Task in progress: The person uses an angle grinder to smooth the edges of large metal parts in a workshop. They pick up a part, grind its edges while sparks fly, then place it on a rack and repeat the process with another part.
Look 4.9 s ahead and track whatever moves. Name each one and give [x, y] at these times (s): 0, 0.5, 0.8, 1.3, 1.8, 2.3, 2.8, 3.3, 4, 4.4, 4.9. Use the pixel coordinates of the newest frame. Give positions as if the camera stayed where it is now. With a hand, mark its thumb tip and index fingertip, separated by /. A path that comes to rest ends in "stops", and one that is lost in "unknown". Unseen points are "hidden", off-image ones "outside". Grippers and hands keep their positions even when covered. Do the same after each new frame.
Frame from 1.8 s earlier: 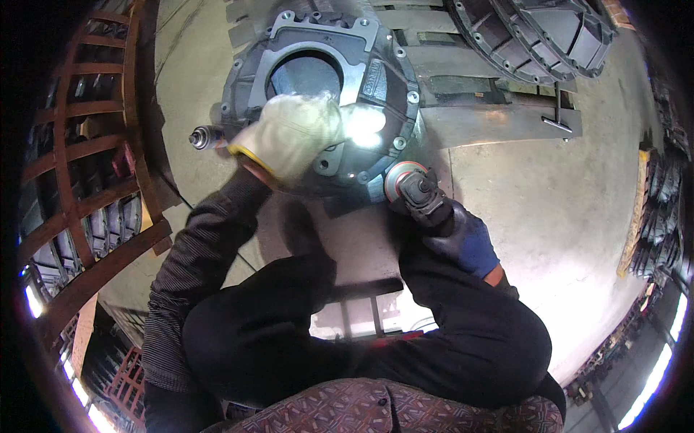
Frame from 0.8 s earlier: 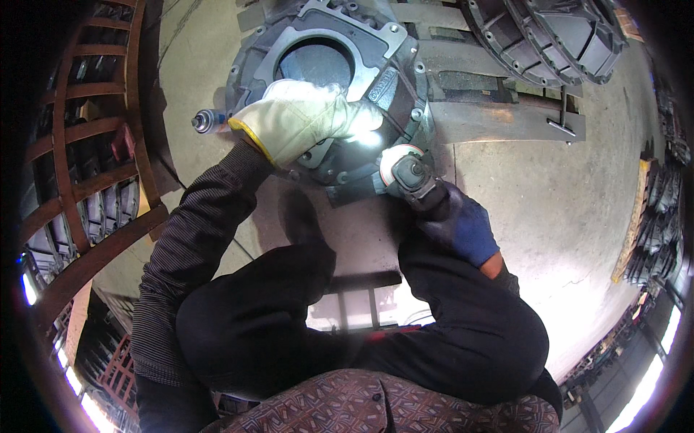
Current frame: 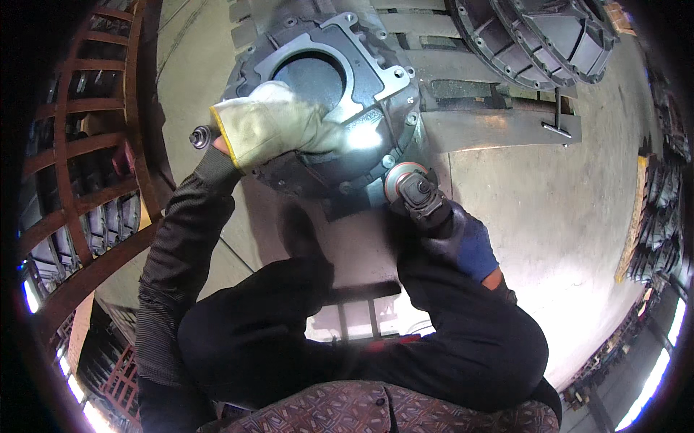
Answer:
angle grinder: [423, 199] [412, 191] [410, 192] [428, 203] [405, 198] [410, 198] [407, 196] [408, 197] [416, 204] [406, 198] [416, 206]
left hand: [304, 130]/[324, 114] [327, 144]/[337, 127] [331, 142]/[337, 126] [311, 134]/[321, 112] [322, 143]/[327, 118] [328, 141]/[321, 126] [329, 140]/[322, 126] [328, 139]/[329, 118] [330, 131]/[347, 107] [325, 139]/[329, 113] [322, 136]/[325, 111]
right hand: [428, 235]/[433, 212] [419, 231]/[432, 190] [418, 230]/[431, 189] [429, 233]/[435, 209] [416, 233]/[423, 198] [416, 237]/[428, 197] [412, 233]/[425, 199] [413, 235]/[426, 198] [415, 243]/[430, 205] [408, 234]/[425, 196] [415, 240]/[430, 204]

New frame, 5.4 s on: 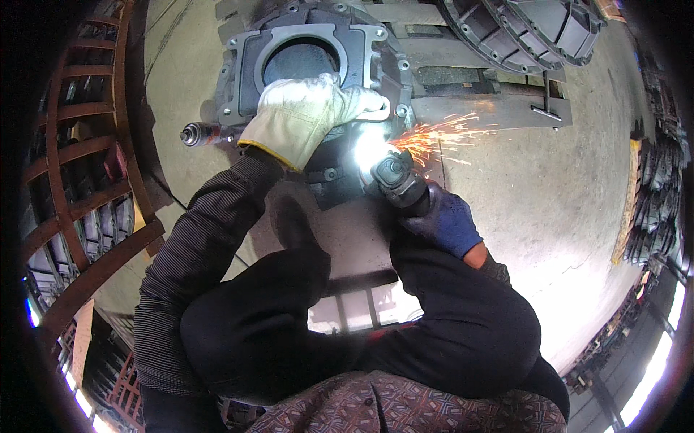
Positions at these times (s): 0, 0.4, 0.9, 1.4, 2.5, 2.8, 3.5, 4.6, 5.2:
angle grinder: [400, 183] [417, 186] [401, 183] [399, 181] [404, 183] [467, 171] [467, 143] [401, 183] [414, 190]
left hand: [306, 125]/[310, 100] [322, 127]/[324, 107] [319, 129]/[321, 106] [305, 130]/[295, 117] [298, 134]/[298, 116] [302, 198]/[309, 157] [460, 183]/[472, 185] [286, 147]/[295, 127] [286, 153]/[293, 131]
right hand: [405, 221]/[421, 182] [417, 223]/[425, 191] [408, 219]/[419, 180] [406, 221]/[421, 180] [407, 222]/[421, 185] [447, 203]/[463, 181] [472, 166]/[460, 143] [408, 222]/[416, 178] [414, 229]/[425, 184]

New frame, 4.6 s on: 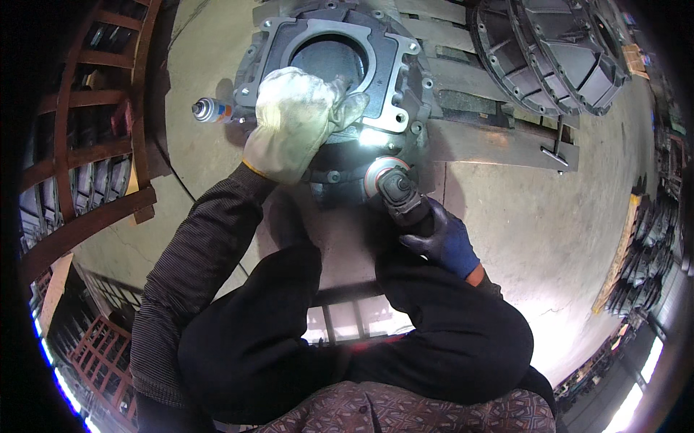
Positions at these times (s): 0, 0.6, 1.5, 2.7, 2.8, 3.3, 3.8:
angle grinder: [402, 199] [414, 208] [412, 206] [399, 200] [398, 198] [411, 202] [399, 196]

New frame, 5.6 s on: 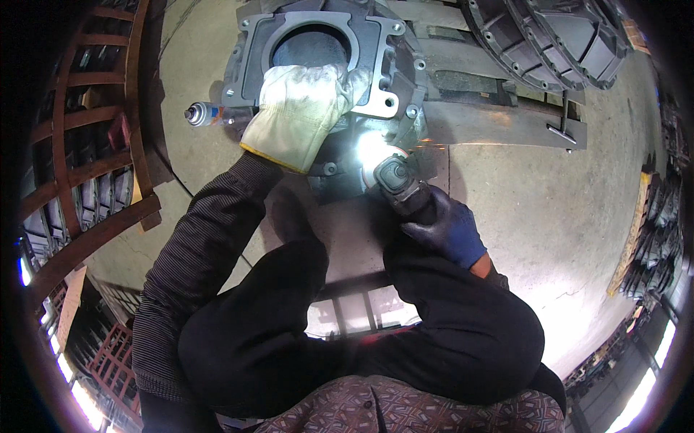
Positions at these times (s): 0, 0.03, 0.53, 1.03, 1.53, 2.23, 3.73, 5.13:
angle grinder: [402, 186] [401, 186] [403, 185] [401, 183] [412, 190] [402, 186] [404, 188] [427, 188]
left hand: [306, 125]/[314, 96] [306, 125]/[313, 97] [307, 125]/[314, 95] [309, 125]/[314, 95] [310, 125]/[315, 94] [309, 126]/[311, 95] [316, 123]/[316, 89] [323, 110]/[330, 80]
right hand: [408, 225]/[420, 185] [407, 224]/[420, 184] [406, 225]/[422, 186] [403, 224]/[421, 184] [411, 227]/[427, 191] [404, 224]/[422, 183] [411, 226]/[422, 188] [424, 227]/[438, 196]

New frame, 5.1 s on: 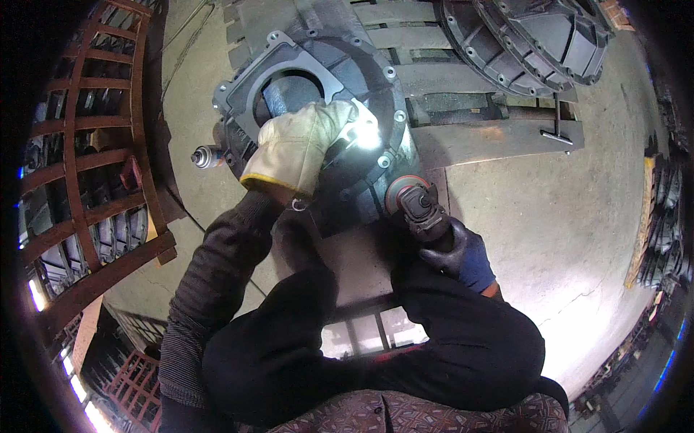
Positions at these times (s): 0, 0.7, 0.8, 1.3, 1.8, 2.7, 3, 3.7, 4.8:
angle grinder: [423, 213] [427, 211] [425, 211] [396, 221] [387, 221] [440, 211] [479, 220] [522, 217] [520, 205]
gray round cast metal housing: [310, 119] [314, 117] [312, 117] [319, 122] [319, 122] [320, 117] [319, 122] [314, 131] [325, 143]
left hand: [317, 150]/[320, 120] [311, 147]/[317, 127] [319, 160]/[324, 134] [308, 163]/[303, 140] [328, 172]/[323, 149] [320, 156]/[327, 127] [302, 158]/[305, 129] [292, 152]/[283, 120] [234, 167]/[244, 161]
right hand: [423, 251]/[435, 219] [422, 249]/[436, 222] [425, 246]/[437, 219] [411, 256]/[417, 219] [403, 254]/[410, 221] [435, 243]/[448, 222] [468, 239]/[480, 231] [507, 229]/[530, 222] [417, 98]/[414, 90]

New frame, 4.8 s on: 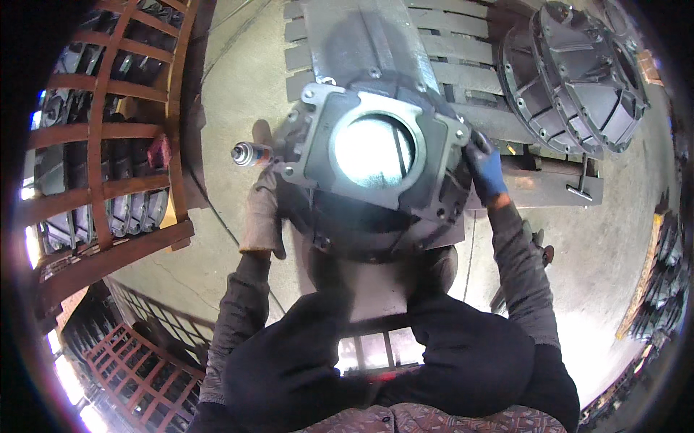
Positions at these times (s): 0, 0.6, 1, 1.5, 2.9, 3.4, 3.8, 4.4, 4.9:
gray round cast metal housing: [372, 166] [403, 155] [410, 109] [389, 183] [390, 128] [386, 129] [387, 149] [386, 149] [383, 159]
left hand: [275, 171]/[285, 166] [261, 204]/[269, 175] [294, 158]/[267, 152] [290, 172]/[305, 165] [273, 169]/[276, 146] [312, 200]/[327, 188] [283, 194]/[295, 178] [303, 154]/[290, 141] [294, 159]/[287, 163]
right hand: [465, 139]/[461, 129] [534, 192]/[516, 180] [513, 139]/[523, 122] [480, 162]/[480, 158] [480, 141]/[491, 123] [476, 156]/[482, 149] [474, 198]/[466, 202] [473, 163]/[494, 145] [466, 174]/[485, 162]

